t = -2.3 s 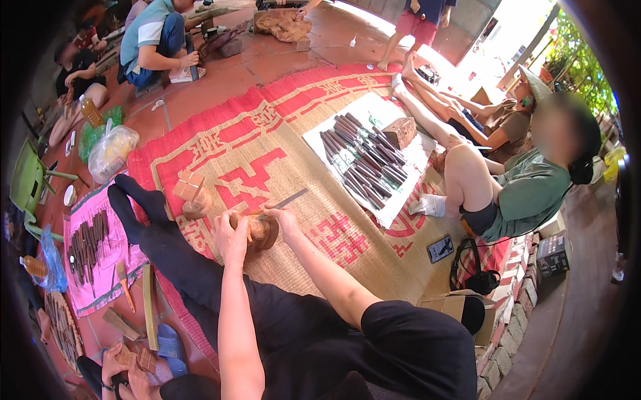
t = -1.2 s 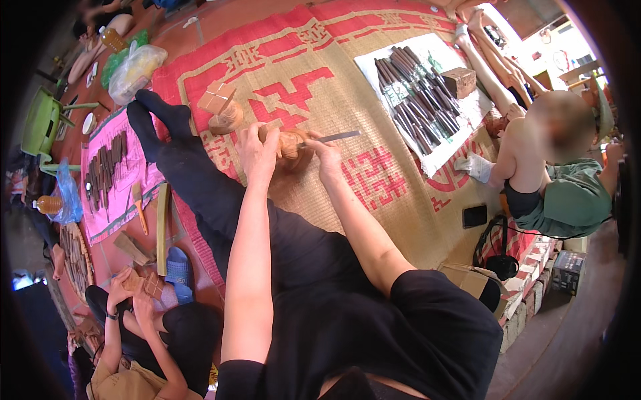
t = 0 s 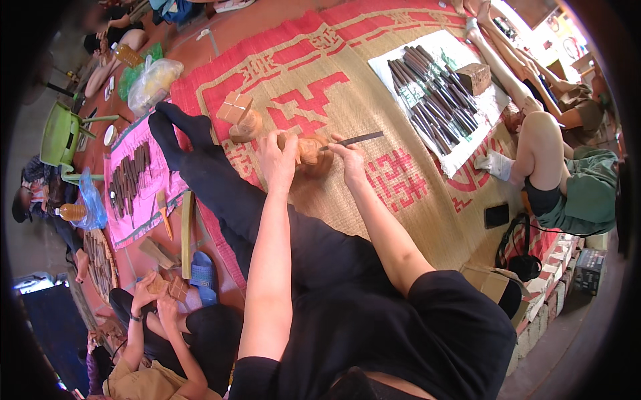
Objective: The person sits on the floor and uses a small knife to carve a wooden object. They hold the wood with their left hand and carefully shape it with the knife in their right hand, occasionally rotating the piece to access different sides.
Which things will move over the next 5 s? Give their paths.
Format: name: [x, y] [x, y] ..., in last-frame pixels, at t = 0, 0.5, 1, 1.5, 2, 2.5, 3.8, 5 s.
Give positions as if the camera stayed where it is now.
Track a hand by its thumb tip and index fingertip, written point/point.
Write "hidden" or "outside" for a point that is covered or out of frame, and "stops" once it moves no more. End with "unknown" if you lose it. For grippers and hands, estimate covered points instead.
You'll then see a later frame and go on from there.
flat metal carving knife: [354, 140] [342, 139] [348, 138] [353, 142] [341, 144] [349, 141] [354, 145] [347, 142]
right hand: [332, 149]/[334, 138] [321, 150]/[320, 136] [326, 146]/[325, 137] [332, 147]/[330, 140] [322, 152]/[322, 146] [325, 149]/[325, 140] [333, 151]/[333, 144] [328, 148]/[325, 138]

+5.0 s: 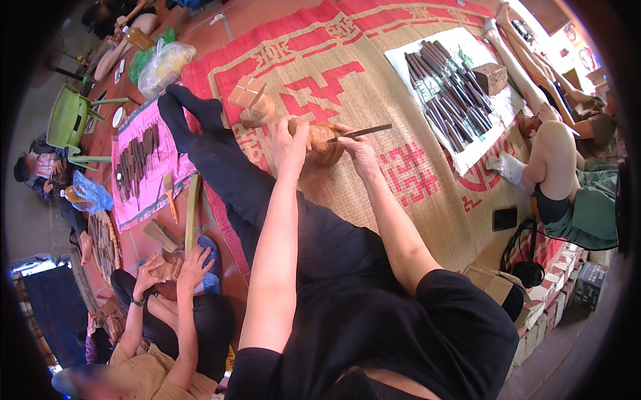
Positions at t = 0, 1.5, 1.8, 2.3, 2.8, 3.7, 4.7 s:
flat metal carving knife: [361, 133] [371, 121] [368, 125] [364, 124] [355, 125] [358, 129] [359, 138]
left hand: [305, 127]/[294, 118] [309, 127]/[298, 118] [309, 127]/[298, 118] [304, 130]/[292, 121] [296, 132]/[263, 117] [292, 130]/[268, 111] [292, 135]/[275, 114]

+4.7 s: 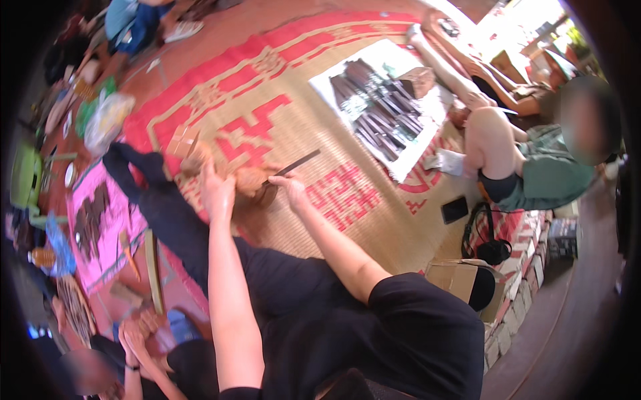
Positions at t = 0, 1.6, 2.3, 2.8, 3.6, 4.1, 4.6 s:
flat metal carving knife: [293, 166] [297, 154] [288, 155] [300, 152] stops
left hand: [230, 176]/[211, 157] [240, 174]/[221, 150] stops
right hand: [272, 178]/[270, 168] [276, 167]/[276, 158] [273, 168]/[271, 160] [280, 163]/[279, 155] [280, 165]/[277, 157] [275, 171]/[273, 160] [279, 170]/[277, 160]

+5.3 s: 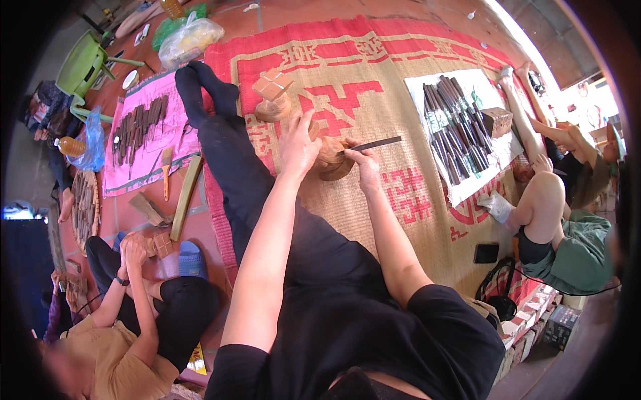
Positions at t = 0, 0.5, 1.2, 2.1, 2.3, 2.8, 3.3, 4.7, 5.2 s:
flat metal carving knife: [371, 145] [381, 145] [378, 142] [375, 143] [381, 144] [377, 140] [372, 142] [366, 132] [371, 139]

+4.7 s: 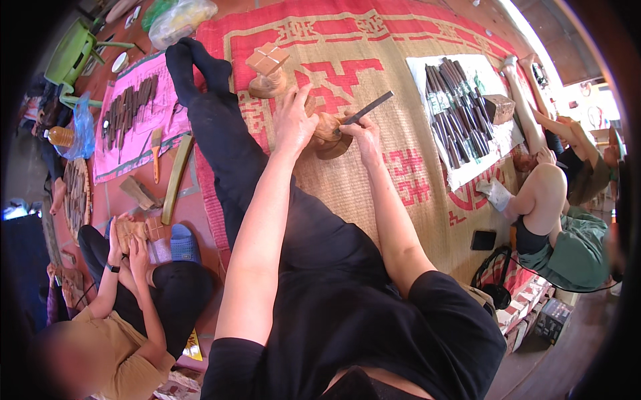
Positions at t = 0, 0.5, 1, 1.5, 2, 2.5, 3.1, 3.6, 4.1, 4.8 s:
flat metal carving knife: [366, 110] [371, 118] [378, 131] [365, 126] [367, 125] [376, 125] [366, 125] [370, 126] [377, 128] [376, 130]
right hand: [345, 128]/[346, 117] [348, 129]/[350, 126] [355, 129]/[358, 123] [346, 129]/[348, 120] [349, 126]/[350, 122] [354, 126]/[356, 121] [347, 128]/[349, 119] [349, 128]/[352, 123] stops

